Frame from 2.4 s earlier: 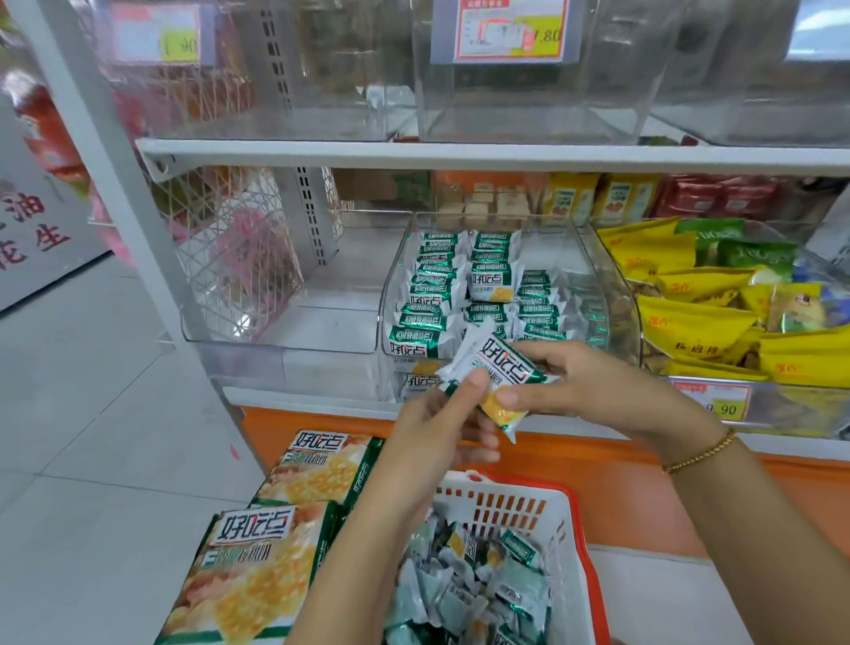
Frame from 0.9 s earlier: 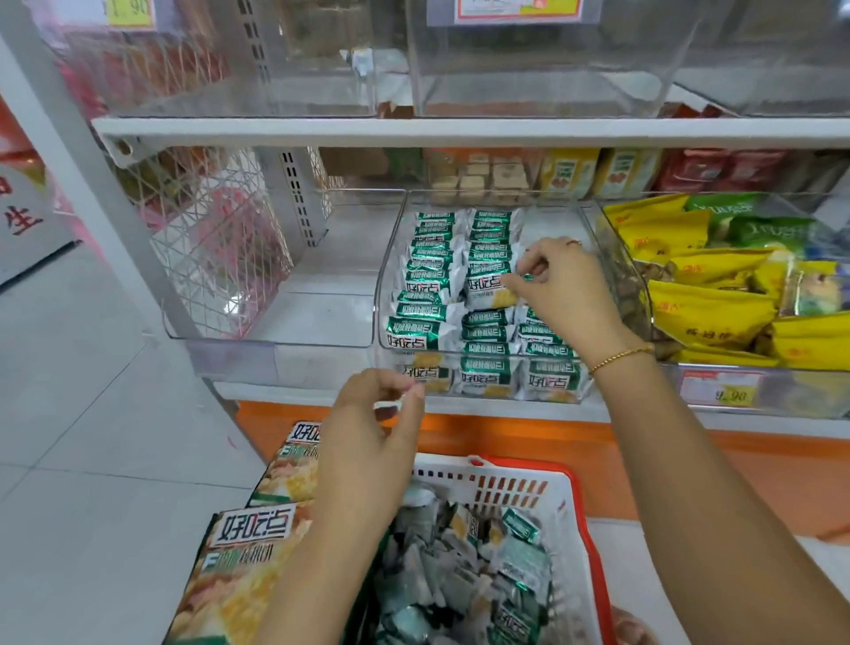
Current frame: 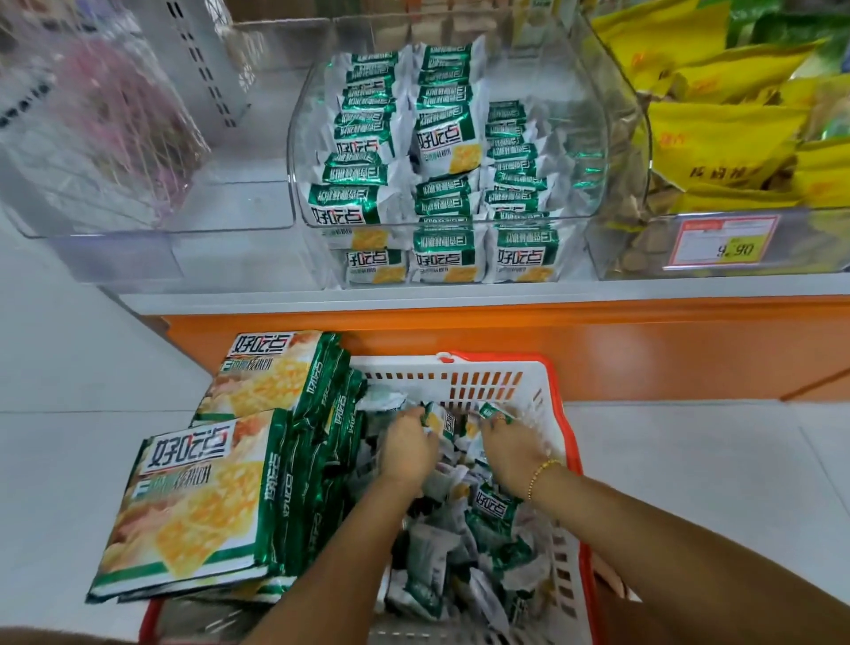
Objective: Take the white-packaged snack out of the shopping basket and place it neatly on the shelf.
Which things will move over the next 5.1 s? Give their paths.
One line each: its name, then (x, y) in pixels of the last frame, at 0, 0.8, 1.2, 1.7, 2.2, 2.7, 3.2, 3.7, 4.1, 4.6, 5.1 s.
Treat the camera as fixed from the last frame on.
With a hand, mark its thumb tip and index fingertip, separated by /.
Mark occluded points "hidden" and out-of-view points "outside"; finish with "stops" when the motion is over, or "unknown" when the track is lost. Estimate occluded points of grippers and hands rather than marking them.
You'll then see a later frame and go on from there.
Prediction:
white and green snack packet: hidden (512, 421) (528, 380) (464, 342) (428, 307) (489, 111) (445, 179) stops
white and green snack packet: hidden hidden (447, 416) (440, 380) (401, 337) hidden hidden hidden hidden hidden hidden
left hand: (427, 429)/(424, 409) (437, 419)/(429, 432) (443, 411)/(435, 431) (453, 404)/(433, 406) (428, 356)/(417, 331) (341, 193)/(289, 142) (346, 218)/(307, 173) (357, 247)/(318, 196) (403, 367)/(402, 388) (427, 517)/(431, 493) (426, 568)/(426, 524)
right hand: (508, 450)/(488, 412) (529, 420)/(501, 405) (544, 397)/(505, 380) (476, 347)/(458, 344) (427, 328)/(429, 297) (466, 146)/(498, 70) (439, 197)/(426, 121) (440, 196)/(415, 117) (423, 247)/(459, 250) (474, 471)/(489, 452) (430, 485)/(448, 442)

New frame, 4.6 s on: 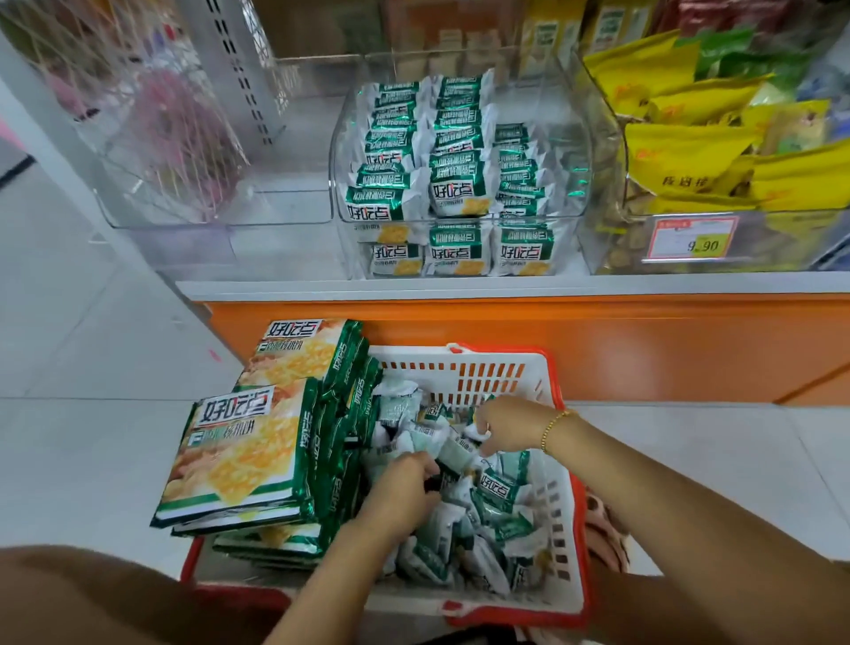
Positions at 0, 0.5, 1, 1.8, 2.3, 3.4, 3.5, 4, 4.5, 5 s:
white and green snack packet: hidden hidden (489, 431) (414, 315) (432, 315) (411, 176) (412, 153) (465, 151) (474, 194) (467, 199)
white and green snack packet: hidden hidden (442, 477) (415, 354) (444, 351) hidden hidden hidden hidden hidden
left hand: (435, 489)/(439, 469) (433, 538)/(434, 500) (447, 488)/(449, 456) (394, 370)/(398, 325) (424, 344)/(410, 312) (439, 177)/(435, 174) (432, 143)/(413, 146) (469, 167)/(466, 95) (464, 209)/(489, 144) (508, 218)/(484, 142)
right hand: (479, 449)/(493, 436) (438, 464)/(456, 430) (478, 428)/(499, 414) (441, 328)/(394, 297) (439, 334)/(437, 289) (425, 221)/(429, 123) (452, 158)/(454, 89) (484, 190)/(493, 134) (489, 169)/(501, 127) (498, 162)/(493, 163)

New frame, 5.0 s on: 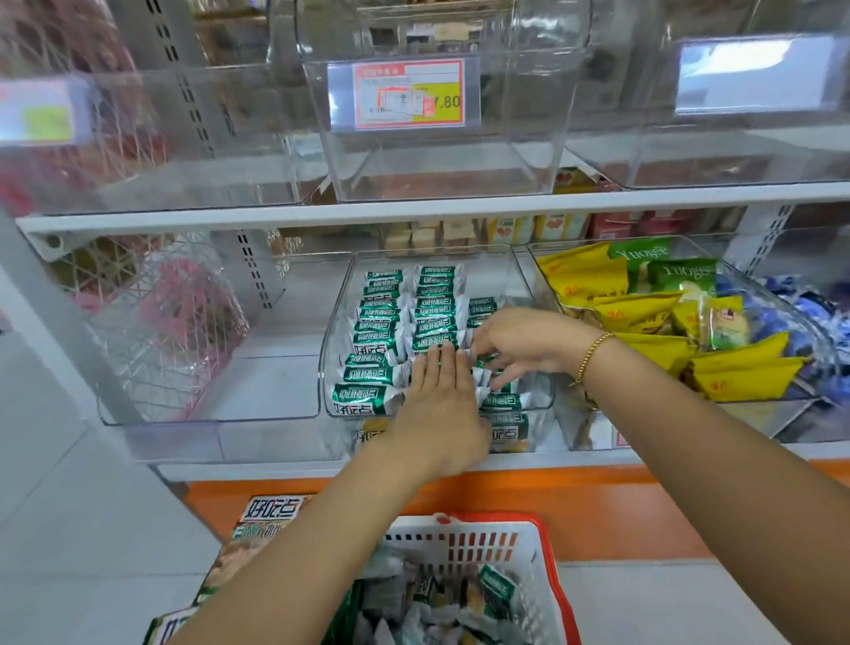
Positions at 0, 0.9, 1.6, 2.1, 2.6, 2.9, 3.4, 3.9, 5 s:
white and green snack packet: (445, 387) (431, 401) stops
white and green snack packet: hidden hidden hidden hidden (428, 620) (435, 561) (400, 577) (424, 591) (482, 285)
white and green snack packet: hidden hidden hidden hidden outside (422, 643) (399, 626) outside hidden
left hand: (483, 409)/(457, 340) (466, 496)/(428, 417) outside/(377, 630) outside/(375, 616) outside (420, 636)/(426, 641) (398, 595)/(411, 573) (385, 575)/(423, 561) (324, 351)/(287, 324)
right hand: (471, 354)/(467, 349) (437, 337)/(449, 337) outside outside/(440, 635) (429, 637)/(445, 636) (440, 582)/(437, 550) (402, 629)/(414, 585) (455, 574)/(382, 594) (467, 298)/(496, 288)

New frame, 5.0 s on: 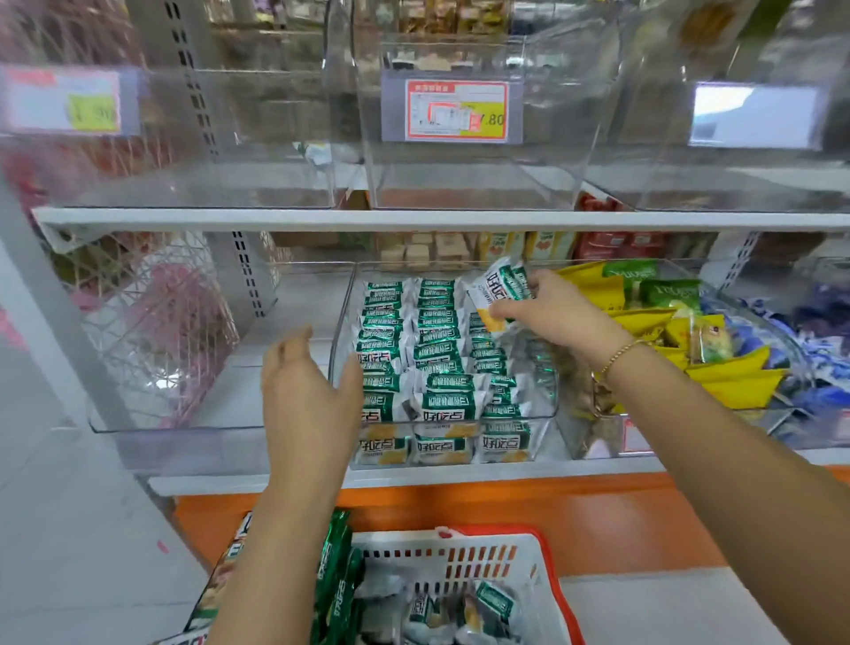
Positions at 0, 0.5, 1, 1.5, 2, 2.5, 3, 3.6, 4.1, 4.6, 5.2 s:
white and green snack packet: (498, 295) (469, 281) (479, 295) (470, 290) (484, 298) stops
white and green snack packet: hidden hidden hidden hidden hidden hidden hidden hidden (479, 603) (479, 581) (451, 580)
white and green snack packet: hidden hidden hidden hidden hidden hidden hidden outside (436, 635) (441, 642) (450, 620)
left hand: (348, 354)/(308, 327) (337, 364)/(333, 343) (333, 372)/(335, 340) (332, 372)/(332, 341) (444, 545)/(439, 541) outside outside outside (408, 638)/(415, 622) (444, 643)/(419, 597) (451, 606)/(431, 611)
right hand: (485, 307)/(511, 298) (464, 299)/(488, 288) (484, 307)/(474, 281) (497, 284)/(497, 288) (491, 358)/(533, 353) outside outside outside (469, 618)/(504, 622) (465, 566)/(488, 581) (461, 571)/(446, 534)

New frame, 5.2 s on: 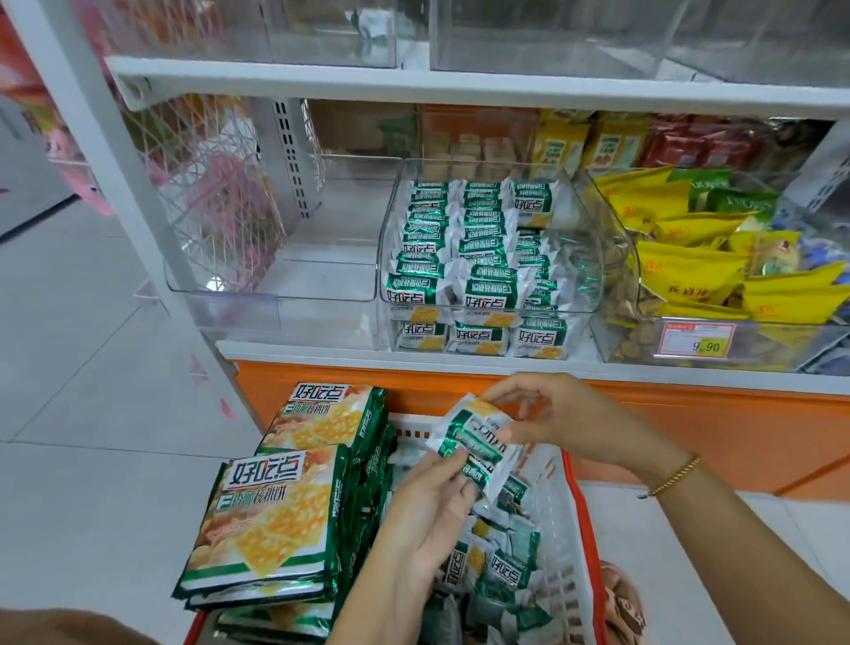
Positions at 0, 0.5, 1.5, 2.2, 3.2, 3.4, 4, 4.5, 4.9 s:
white and green snack packet: (478, 439) (481, 411) (560, 192) (547, 212) (538, 229) stops
left hand: (475, 462)/(457, 463) (483, 394)/(483, 401) (556, 209)/(555, 162) (529, 216)/(550, 189) (555, 251)/(537, 272) (486, 416)/(469, 445) (419, 527)/(425, 535) (435, 526)/(421, 522) (469, 534)/(446, 529)
right hand: (488, 431)/(476, 402) (496, 420)/(496, 403) (581, 228)/(585, 209) (583, 231)/(581, 211) (546, 341)/(574, 346) (514, 438)/(529, 443) (479, 557)/(485, 557) (491, 521)/(501, 523) (526, 474)/(537, 483)

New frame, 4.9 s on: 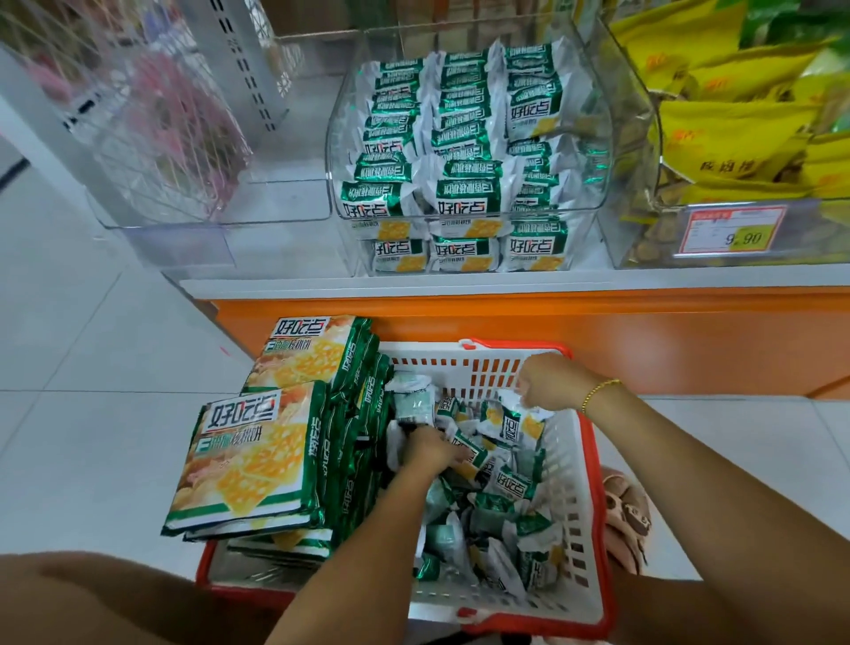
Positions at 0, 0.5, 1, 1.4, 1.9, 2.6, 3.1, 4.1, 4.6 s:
white and green snack packet: (523, 415) (493, 395) (465, 342) (510, 307) (541, 119) (557, 126) (533, 128) (524, 129) (538, 133)
white and green snack packet: (465, 455) (466, 432) (471, 374) hidden hidden hidden hidden hidden hidden
left hand: (471, 454)/(449, 450) (471, 430)/(451, 433) (453, 346)/(463, 347) (520, 308)/(480, 278) (462, 158)/(438, 135) (500, 161)/(478, 87) (512, 178)/(473, 109) (515, 183)/(491, 122) (487, 461)/(479, 470)
right hand: (528, 395)/(539, 404) (505, 381)/(516, 390) (490, 339)/(503, 348) (508, 322)/(482, 254) (511, 142)/(546, 83) (534, 126)/(548, 52) (536, 148)/(525, 87) (526, 115)/(530, 93) (514, 390)/(530, 386)

